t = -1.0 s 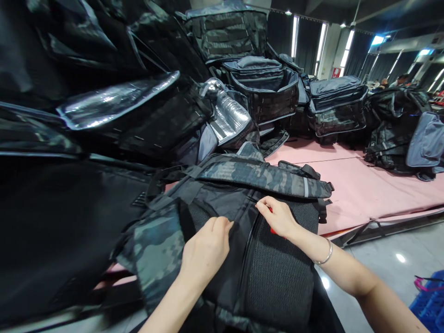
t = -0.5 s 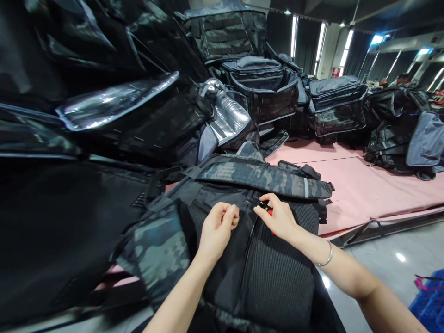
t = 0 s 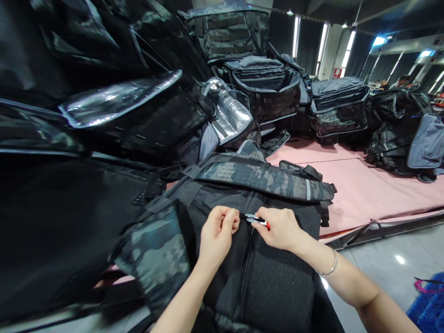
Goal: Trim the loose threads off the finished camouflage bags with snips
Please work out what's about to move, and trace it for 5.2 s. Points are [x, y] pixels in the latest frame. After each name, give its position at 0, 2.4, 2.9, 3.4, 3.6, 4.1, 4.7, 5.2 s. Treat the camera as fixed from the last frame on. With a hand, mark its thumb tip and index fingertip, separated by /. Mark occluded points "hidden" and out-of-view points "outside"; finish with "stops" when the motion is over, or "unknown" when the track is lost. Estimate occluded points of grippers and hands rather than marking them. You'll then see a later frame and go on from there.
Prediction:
black and camouflage backpack: [243, 236] [253, 225] [246, 191] [243, 192] [243, 189] [245, 190] stops
red-handled thread snips: [257, 220] [308, 256] [273, 227] [279, 263] [258, 269] [264, 282] [286, 296] [290, 275]
left hand: [236, 211]/[234, 219] [188, 318]/[195, 302] [200, 249]/[208, 242] [175, 300]/[180, 291] [183, 306]/[185, 290] [187, 304]/[189, 292] outside/[273, 323] [266, 318]/[260, 310]
right hand: [254, 225]/[256, 222] [302, 261]/[299, 249] [269, 232]/[273, 222] [275, 250]/[271, 246] [254, 275]/[250, 271] [249, 290]/[259, 304] [274, 309]/[282, 320] [273, 282]/[281, 292]

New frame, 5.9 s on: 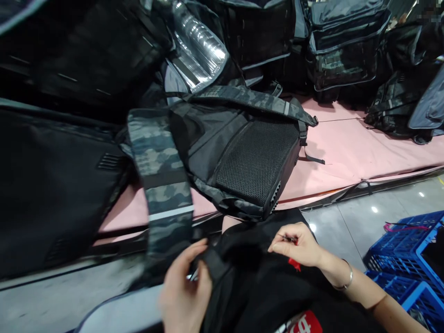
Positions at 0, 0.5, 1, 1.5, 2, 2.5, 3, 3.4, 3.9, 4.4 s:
black and camouflage backpack: [225, 146] [223, 144] [216, 147] [207, 151] [220, 144] stops
red-handled thread snips: [291, 242] [279, 205] [277, 205] [274, 227] [268, 238] [261, 252] [264, 255] [260, 252] [263, 253] [267, 246]
left hand: [201, 261]/[201, 248] [229, 210]/[240, 206] unknown
right hand: [270, 248]/[271, 255] [268, 205]/[264, 188] [264, 207]/[262, 191] [254, 230]/[253, 234] [248, 247]/[259, 254] [255, 264]/[254, 250] [259, 266]/[257, 256] [255, 259]/[253, 251] [257, 263]/[257, 251] [259, 255]/[258, 245]

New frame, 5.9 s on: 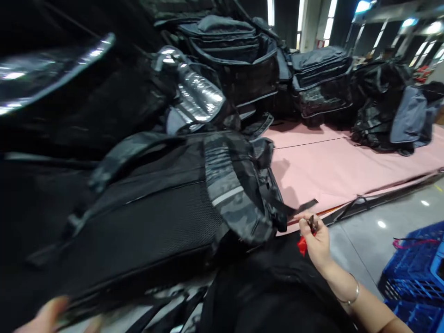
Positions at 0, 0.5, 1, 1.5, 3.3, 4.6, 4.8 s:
black and camouflage backpack: hidden [158, 213] [172, 204] [169, 202] [180, 189] [286, 144] [286, 144]
red-handled thread snips: [311, 227] [292, 234] [297, 229] [302, 225] [278, 233] hidden hidden
right hand: [301, 222]/[295, 222] [277, 233]/[275, 231] unknown

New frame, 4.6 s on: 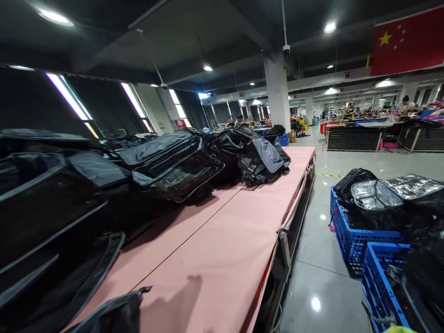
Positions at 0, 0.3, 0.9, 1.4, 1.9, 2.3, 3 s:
black and camouflage backpack: [104, 319] [104, 319] outside hidden hidden hidden hidden

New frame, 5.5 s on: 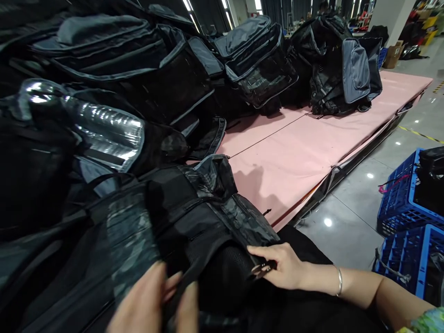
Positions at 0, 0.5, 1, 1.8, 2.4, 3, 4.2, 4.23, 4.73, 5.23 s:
black and camouflage backpack: hidden [138, 270] [138, 270] [138, 270] [138, 270] [138, 270] [138, 270] [138, 270] [138, 270] [128, 312]
red-handled thread snips: [264, 268] [274, 258] [272, 260] [272, 259] [273, 260] [272, 260] [260, 243] [260, 243] [261, 246] [265, 249]
right hand: [255, 269]/[247, 248] [271, 266]/[275, 257] [271, 264]/[272, 259] [271, 264]/[273, 260] [272, 264]/[274, 262] [270, 263]/[272, 261] [255, 242]/[256, 240] [255, 241]/[256, 239] [256, 246]/[256, 244] [256, 256]/[260, 242]

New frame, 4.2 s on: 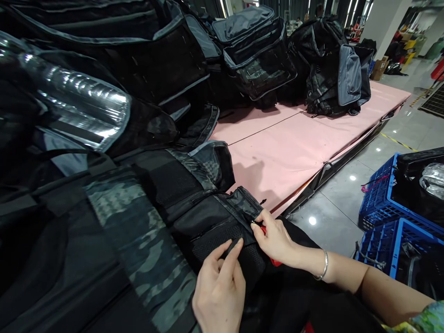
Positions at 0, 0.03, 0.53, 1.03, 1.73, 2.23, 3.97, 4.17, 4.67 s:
black and camouflage backpack: [132, 248] [132, 248] [132, 248] [117, 296] [156, 276] [215, 228] [240, 204] [233, 211] [216, 216]
red-handled thread snips: [260, 227] [260, 227] [263, 228] [264, 233] [278, 203] [318, 173] [263, 275] [260, 273] [230, 307]
left hand: [231, 257]/[241, 243] [231, 257]/[241, 243] [233, 262]/[232, 243] [211, 225]/[204, 226] outside outside [120, 312]/[129, 315] outside outside
right hand: [255, 225]/[256, 224] [255, 225]/[256, 224] [258, 228]/[257, 227] [256, 239]/[258, 227] [271, 209]/[276, 206] [309, 180]/[310, 177] [251, 291]/[256, 291] [249, 289]/[248, 289] [219, 327]/outside

